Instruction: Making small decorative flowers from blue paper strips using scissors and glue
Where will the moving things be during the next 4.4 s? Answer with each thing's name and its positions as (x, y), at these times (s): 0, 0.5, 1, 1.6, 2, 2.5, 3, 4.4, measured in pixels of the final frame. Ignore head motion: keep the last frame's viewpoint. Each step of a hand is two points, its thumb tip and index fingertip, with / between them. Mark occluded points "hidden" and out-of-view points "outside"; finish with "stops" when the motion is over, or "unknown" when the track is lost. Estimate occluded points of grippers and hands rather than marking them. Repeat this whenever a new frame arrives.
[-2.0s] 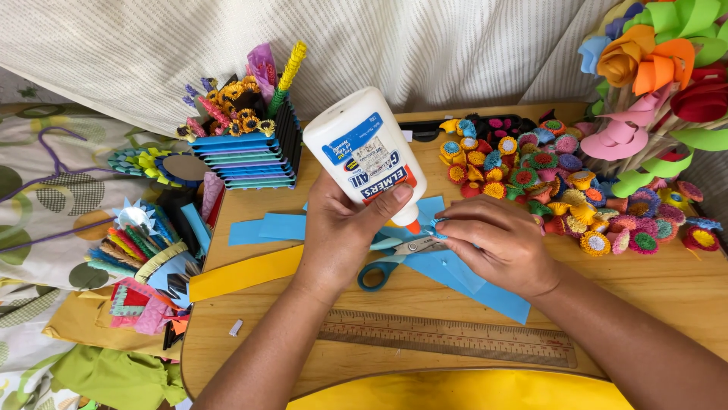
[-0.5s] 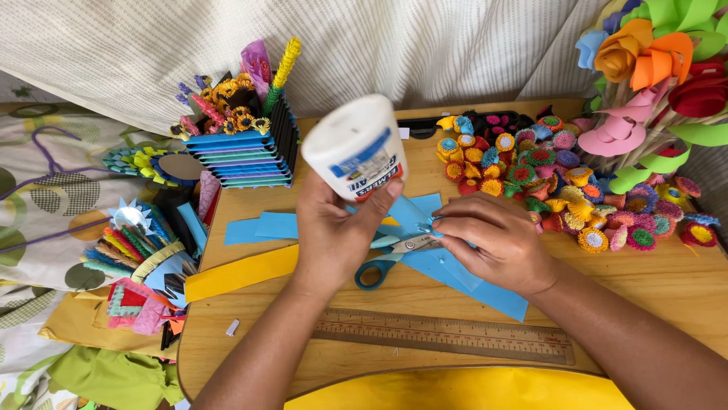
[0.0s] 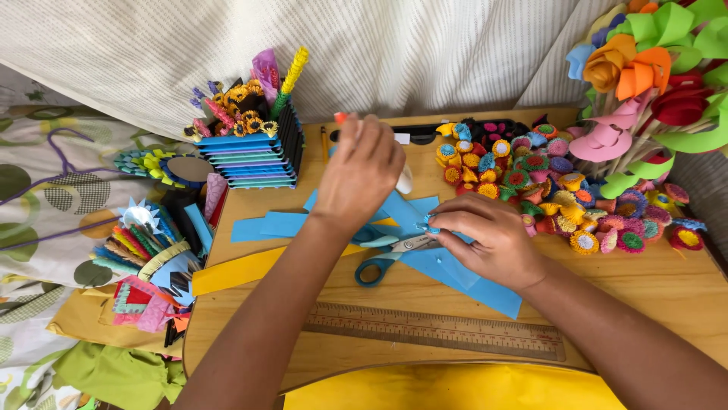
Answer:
white glue bottle with orange tip: (378, 159) (414, 132) stops
small rolled blue paper flower: (429, 224) (436, 221) (437, 220) (448, 199) (439, 208) (438, 211) (434, 213) (442, 247)
left hand: (389, 142)/(392, 142) (424, 140)/(431, 132) (434, 145)/(445, 135) (434, 218)/(427, 192) (436, 224)/(424, 208) (426, 218)/(422, 210) (431, 223)/(423, 219) (437, 251)/(437, 236)
right hand: (433, 225)/(432, 226) (438, 225)/(436, 219) (439, 223)/(437, 213) (450, 213)/(450, 193) (444, 224)/(444, 203) (439, 225)/(441, 205) (445, 219)/(439, 206) (451, 254)/(426, 179)

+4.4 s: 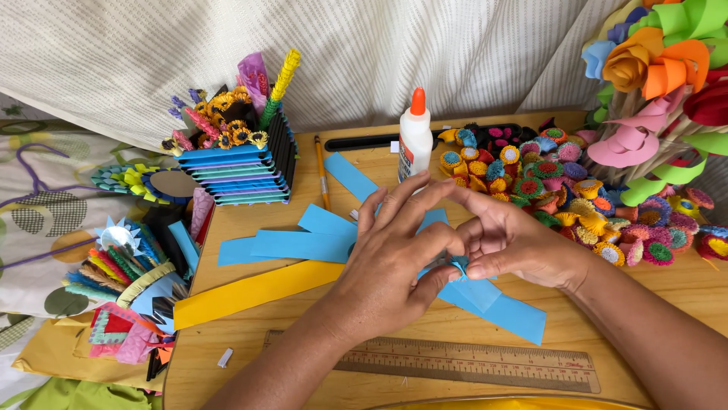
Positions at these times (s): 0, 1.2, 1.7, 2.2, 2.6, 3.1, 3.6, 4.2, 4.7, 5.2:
small rolled blue paper flower: (457, 266) (448, 248) (441, 236) (444, 234) (446, 229) (445, 233) (446, 238) (443, 227) stops
left hand: (452, 272)/(452, 255) (443, 253)/(455, 241) (437, 242)/(436, 236) (433, 246)/(443, 232) (435, 234)/(435, 232) (438, 230)/(428, 240) (435, 230)/(431, 243) (529, 350)/(528, 328) unknown
right hand: (468, 274)/(433, 190) (457, 263)/(435, 184) (449, 255)/(446, 229) (457, 234)/(446, 215) (454, 229)/(445, 216) (451, 234)/(445, 219) (446, 237)/(441, 223) (450, 226)/(443, 216) stops

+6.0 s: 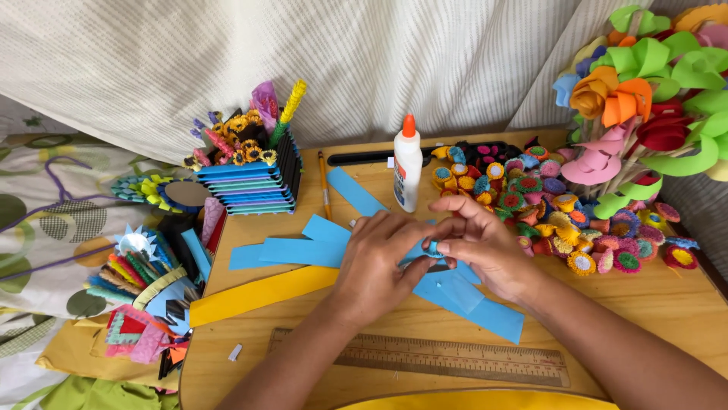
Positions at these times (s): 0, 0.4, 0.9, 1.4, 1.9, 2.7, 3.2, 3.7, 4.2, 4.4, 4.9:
small rolled blue paper flower: (432, 247) (424, 247) (421, 245) (424, 246) (421, 254) (422, 253) (419, 259) (419, 248) stops
left hand: (427, 261)/(435, 235) (423, 254)/(421, 240) (423, 255)/(417, 238) (422, 253)/(418, 240) (420, 255)/(421, 246) (415, 258)/(417, 246) (419, 268)/(419, 253) (415, 257)/(412, 239) stops
right hand: (437, 250)/(430, 211) (431, 247)/(435, 233) (427, 260)/(426, 236) (427, 256)/(430, 238) (423, 261)/(425, 248) (428, 259)/(428, 246) (426, 264)/(425, 252) (428, 253)/(428, 244) (427, 257)/(427, 244) (426, 257)/(427, 246) (428, 250)/(428, 240)

